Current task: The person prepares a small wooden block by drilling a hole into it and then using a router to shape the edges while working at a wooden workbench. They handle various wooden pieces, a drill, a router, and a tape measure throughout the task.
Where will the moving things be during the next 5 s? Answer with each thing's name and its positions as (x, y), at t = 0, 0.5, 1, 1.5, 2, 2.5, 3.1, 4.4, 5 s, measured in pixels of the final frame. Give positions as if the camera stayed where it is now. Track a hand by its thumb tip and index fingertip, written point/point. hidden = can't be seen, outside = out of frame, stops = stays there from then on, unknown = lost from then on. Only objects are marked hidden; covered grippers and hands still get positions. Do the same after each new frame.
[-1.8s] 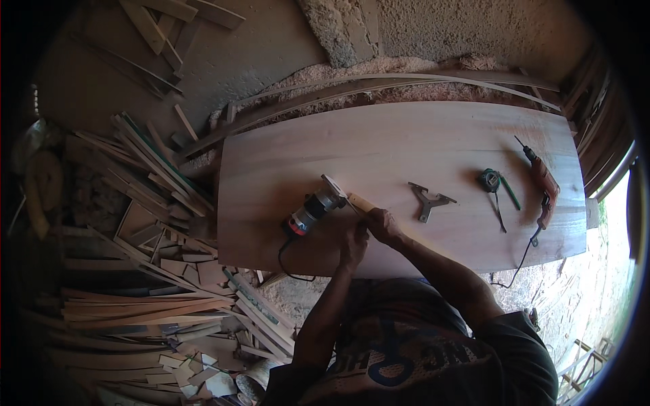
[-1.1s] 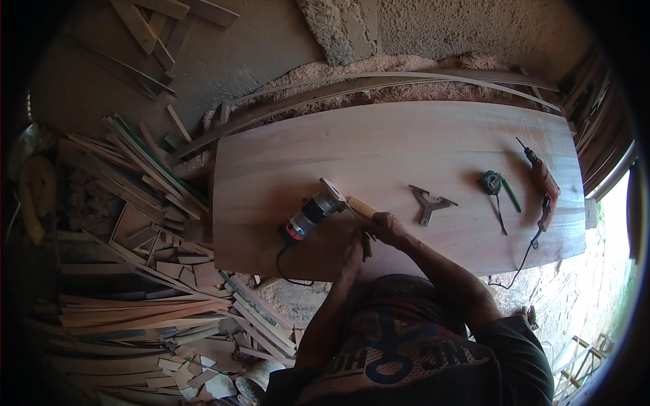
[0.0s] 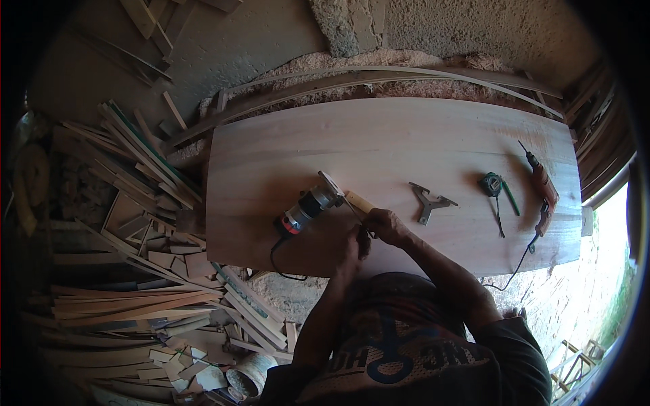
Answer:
left hand: (356, 223)/(367, 237) (359, 230)/(367, 235) (361, 230)/(368, 235) (363, 233)/(367, 232) (359, 227)/(365, 230) (356, 229)/(364, 231) (357, 232)/(364, 234) (361, 234)/(359, 227) (351, 229)/(348, 223)
right hand: (367, 223)/(366, 224) (371, 225)/(367, 226) (373, 226)/(368, 226) (372, 224)/(368, 225) (368, 224)/(367, 225) (368, 223)/(366, 225) (369, 223)/(366, 224) (374, 217)/(369, 215) (385, 224)/(379, 215)

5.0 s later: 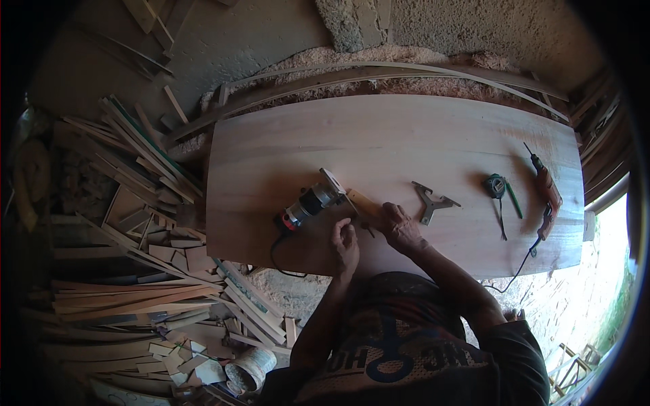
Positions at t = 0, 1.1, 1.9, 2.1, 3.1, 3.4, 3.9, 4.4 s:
thin pale wooden strip: (370, 208) (420, 257) (417, 251) (419, 252) (421, 258) stops
left hand: (352, 226)/(349, 221) (383, 217)/(374, 205) (389, 221)/(384, 214) (391, 226)/(386, 217) (387, 230)/(377, 213) (383, 229)/(371, 207) (396, 233)/(381, 209) (398, 230)/(381, 205)
right hand: (386, 223)/(380, 214) (387, 212)/(378, 203) (393, 210)/(388, 208) (392, 211)/(387, 209) (379, 220)/(375, 211) (382, 230)/(376, 214) (396, 228)/(392, 216) (394, 225)/(393, 215)

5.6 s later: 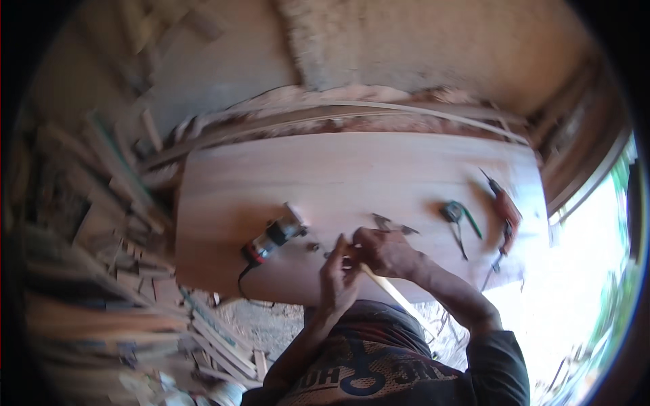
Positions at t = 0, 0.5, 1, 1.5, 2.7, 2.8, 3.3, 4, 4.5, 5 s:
thin pale wooden strip: (388, 287) (428, 354) (468, 332) outside (475, 390) (472, 383) (462, 398) outside (489, 392) (468, 375)
screwdriver with red and yellow handle: hidden outside outside outside outside outside outside outside outside (504, 389)
left hand: (359, 263)/(343, 236) (369, 265)/(374, 244) (445, 329)/(459, 311) outside (476, 393)/(472, 391) (470, 388)/(467, 386) outside/(420, 405) outside (489, 395)/(490, 388) (466, 382)/(468, 370)
right hand: (355, 258)/(356, 251) (380, 262)/(386, 255) (452, 364)/(460, 368) outside outside outside outside outside outside (507, 405)/(515, 400)

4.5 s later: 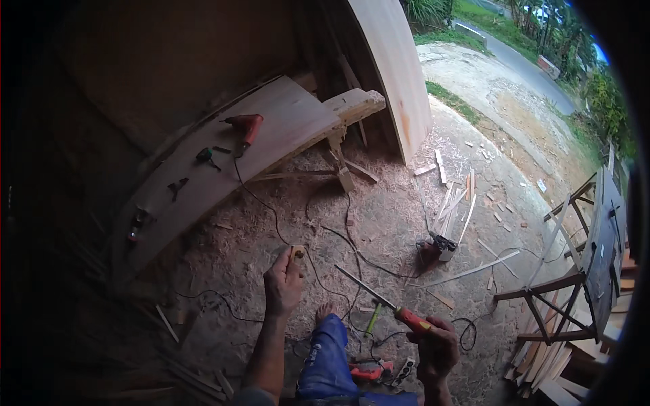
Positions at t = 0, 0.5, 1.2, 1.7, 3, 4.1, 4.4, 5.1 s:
thin pale wooden strip: (298, 255) (158, 201) (146, 229) (133, 217) (119, 209) (116, 209) stops
screwdriver with red and yellow handle: (399, 313) (183, 193) (175, 191) (162, 202) (122, 179) stops
left hand: (296, 257)/(300, 250) (157, 205)/(158, 198) (148, 233)/(140, 225) (138, 224)/(128, 213) (123, 193)/(123, 190) (119, 195)/(119, 192) stops
right hand: (412, 339)/(430, 327) (205, 207)/(205, 194) (192, 186)/(192, 185) (176, 214)/(173, 212) (131, 197)/(127, 190) (121, 195)/(125, 194) stops

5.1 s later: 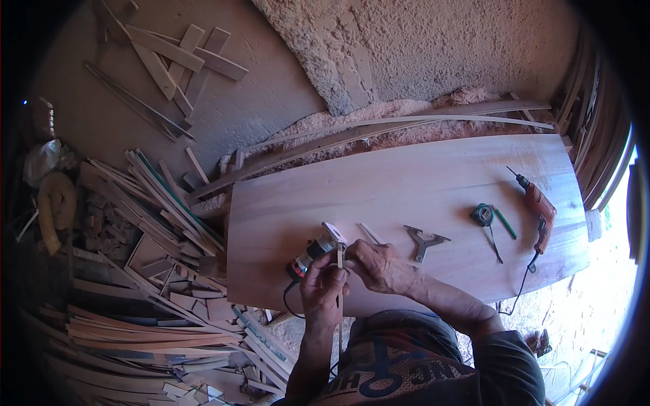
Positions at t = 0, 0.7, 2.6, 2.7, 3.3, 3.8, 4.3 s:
thin pale wooden strip: (340, 299) (337, 298) (312, 284) (307, 284) (219, 257) (255, 254) (335, 270)
left hand: (341, 270)/(333, 250) (336, 261)/(327, 243) (291, 241)/(291, 232) (283, 236)/(284, 228) (129, 209)/(141, 213) (178, 221)/(179, 214) (277, 237)/(280, 236)
right hand: (346, 266)/(352, 257) (342, 245)/(346, 250) (317, 294)/(305, 264) (311, 299)/(298, 268) (236, 267)/(221, 230) (277, 265)/(261, 238) (346, 273)/(334, 264)

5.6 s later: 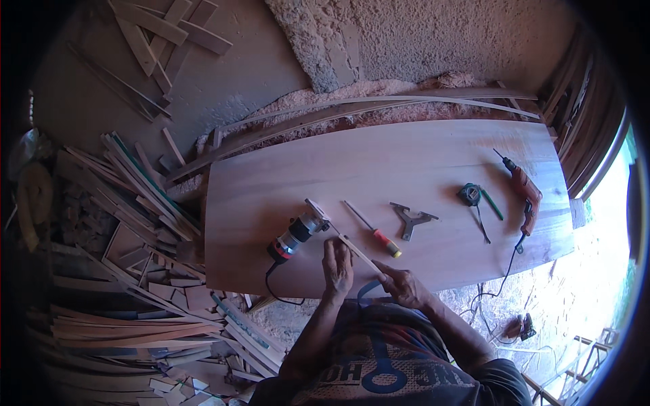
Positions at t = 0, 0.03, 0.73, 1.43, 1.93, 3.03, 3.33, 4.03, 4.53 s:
thin pale wooden strip: (374, 268) (374, 268) (366, 271) (357, 263) (362, 266) (345, 266) (333, 265) (358, 232) (357, 240)
left hand: (339, 243)/(345, 247) (339, 244)/(344, 247) (330, 243)/(332, 240) (323, 231)/(323, 231) (326, 231)/(331, 232) (331, 252)/(331, 247) (323, 259)/(323, 253) (323, 243)/(328, 246) (346, 252)/(341, 241)
right hand: (380, 277)/(376, 263) (380, 278)/(375, 263) (374, 282)/(370, 263) (363, 276)/(360, 252) (368, 278)/(365, 252) (346, 279)/(345, 241) (337, 281)/(330, 248) (361, 246)/(359, 229) (359, 248)/(358, 243)

